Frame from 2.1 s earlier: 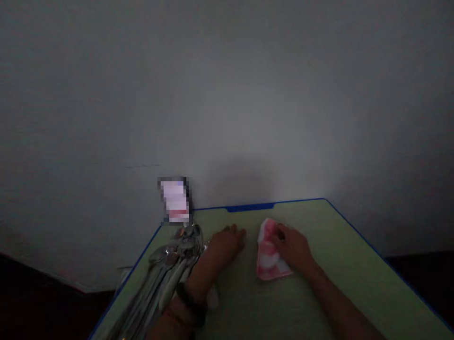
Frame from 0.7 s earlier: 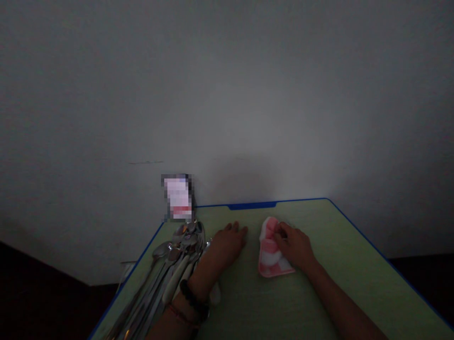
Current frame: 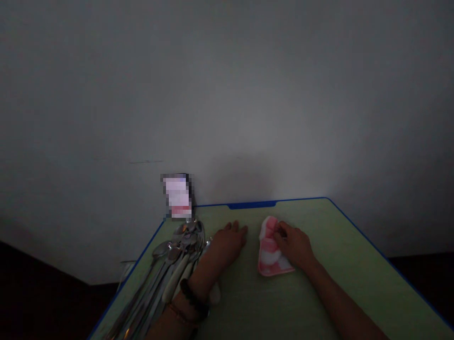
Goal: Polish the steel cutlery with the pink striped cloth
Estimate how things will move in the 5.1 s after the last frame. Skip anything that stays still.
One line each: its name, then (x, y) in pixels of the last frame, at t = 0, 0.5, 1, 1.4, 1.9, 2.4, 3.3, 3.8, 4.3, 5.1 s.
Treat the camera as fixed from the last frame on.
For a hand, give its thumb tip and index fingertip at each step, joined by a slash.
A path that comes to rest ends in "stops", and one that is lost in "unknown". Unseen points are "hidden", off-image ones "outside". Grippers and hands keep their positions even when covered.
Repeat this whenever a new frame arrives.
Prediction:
left hand: (242, 241)/(247, 231) (242, 240)/(247, 230) (243, 240)/(247, 230) (243, 240)/(248, 230) (243, 240)/(247, 230) (243, 241)/(247, 230) (243, 242)/(247, 230) (206, 262)/(198, 257) (199, 256)/(194, 258) (190, 256)/(187, 261)

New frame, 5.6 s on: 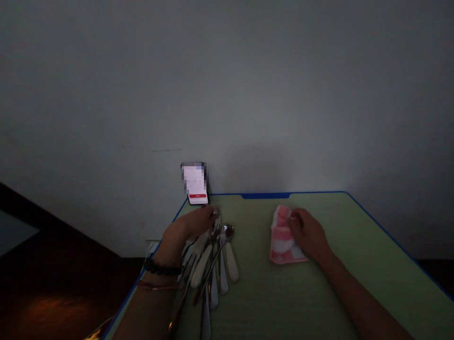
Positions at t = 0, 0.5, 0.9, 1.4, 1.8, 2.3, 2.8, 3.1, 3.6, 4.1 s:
pink and white striped cloth: (284, 237) (294, 227) (320, 226) (322, 234) (362, 221) (323, 233) (310, 238) (308, 241) (293, 240) (295, 242)
white-handled steel fork: hidden (244, 238) (268, 254) (279, 265) (282, 264) (282, 262) (278, 247) (278, 241) (287, 246) (296, 252)
right hand: (290, 222)/(291, 221) (284, 258)/(280, 231) (343, 227)/(340, 208) (336, 224)/(331, 217) (385, 212)/(382, 206) (339, 217)/(325, 217) (328, 221)/(314, 222) (333, 221)/(312, 224) (297, 242)/(297, 245) (307, 235)/(301, 238)

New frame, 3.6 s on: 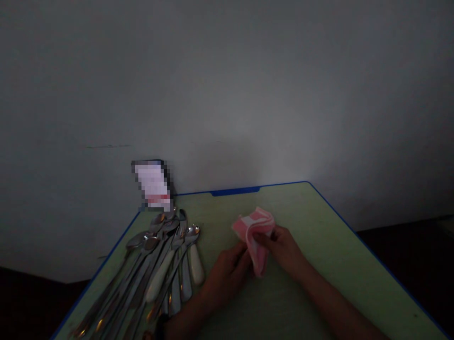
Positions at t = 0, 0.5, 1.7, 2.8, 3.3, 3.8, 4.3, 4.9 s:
pink and white striped cloth: (255, 234) (257, 236) hidden (270, 241) (269, 244) (273, 243) (278, 236) (240, 204)
white-handled steel fork: (246, 242) (254, 246) (246, 233) (258, 248) (261, 254) (268, 245) (269, 222) hidden
left hand: (256, 252)/(259, 261) (255, 257)/(265, 261) (246, 253)/(251, 265) (259, 261)/(268, 262) (264, 270)/(265, 268) (265, 274)/(261, 280) (248, 241)/(244, 254) (222, 181)/(219, 204)
right hand: (256, 236)/(256, 239) (265, 228)/(260, 231) unknown

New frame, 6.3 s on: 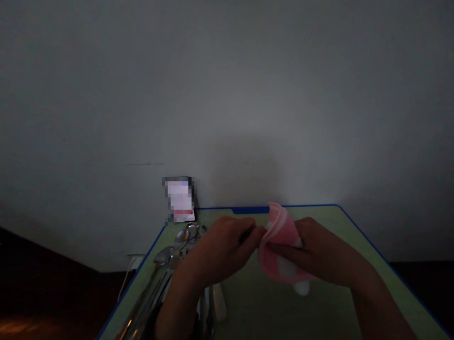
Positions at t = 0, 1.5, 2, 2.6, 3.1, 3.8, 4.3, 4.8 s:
pink and white striped cloth: (281, 247) (290, 259) (299, 239) (290, 251) (302, 246) (296, 258) (293, 247) (286, 244)
white-handled steel fork: hidden (272, 236) (269, 233) (265, 230) (262, 227) (266, 236) (262, 231) (263, 231)
left hand: (263, 231)/(251, 250) (271, 240)/(258, 252) (246, 221)/(245, 235) (266, 229)/(261, 241) (244, 217)/(243, 226) (256, 228)/(252, 238) (247, 219)/(248, 227) (249, 222)/(248, 230)
right hand: (274, 247)/(283, 258) (284, 261)/(280, 269) (298, 244)/(278, 230) (280, 250)/(288, 262) (294, 248)/(294, 254) (284, 249)/(296, 265) (288, 250)/(285, 255) (286, 245)/(278, 237)

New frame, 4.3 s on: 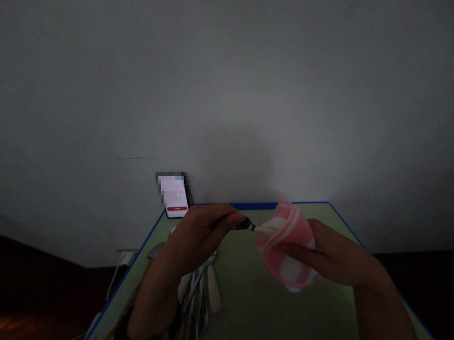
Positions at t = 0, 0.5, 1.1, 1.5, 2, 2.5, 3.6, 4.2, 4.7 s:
pink and white striped cloth: (288, 246) (282, 243) (290, 265) (283, 248) (266, 258) (281, 254) (319, 289) (346, 271) outside
white-handled steel fork: (258, 230) (258, 229) (248, 229) (250, 226) (253, 222) (255, 218) (241, 226) outside outside
left hand: (242, 218)/(243, 225) (245, 220)/(243, 228) (248, 220)/(248, 230) (257, 224)/(254, 234) (254, 219)/(248, 230) (245, 204)/(250, 213) (249, 228)/(247, 237) outside/(276, 334) outside
right hand: (283, 249)/(280, 253) (281, 244)/(273, 235) (280, 249)/(278, 251) (280, 220)/(269, 221) (263, 241)/(268, 248) (279, 236)/(277, 243) (295, 248)/(292, 238) (372, 289)/(335, 255) outside/(302, 297)

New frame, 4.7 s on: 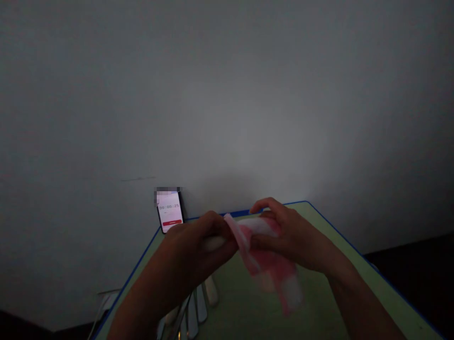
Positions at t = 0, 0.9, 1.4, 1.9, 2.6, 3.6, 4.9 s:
pink and white striped cloth: (267, 256) (254, 220) (269, 255) (253, 233) (274, 227) (266, 246) (265, 225)
white-handled steel fork: (221, 242) (236, 230) (227, 238) (226, 232) (227, 230) (240, 230) (224, 221)
left hand: (237, 248)/(230, 244) (248, 229)/(241, 236) (235, 240)/(231, 236) (237, 229)/(228, 232) (215, 241)/(224, 229) (231, 237)/(238, 227) (211, 227)/(217, 222)
right hand: (252, 244)/(253, 225) (262, 201)/(254, 207) (260, 238)/(260, 242) (254, 209)/(253, 220) (276, 209)/(273, 218) (258, 212)/(263, 231) (269, 205)/(259, 203)

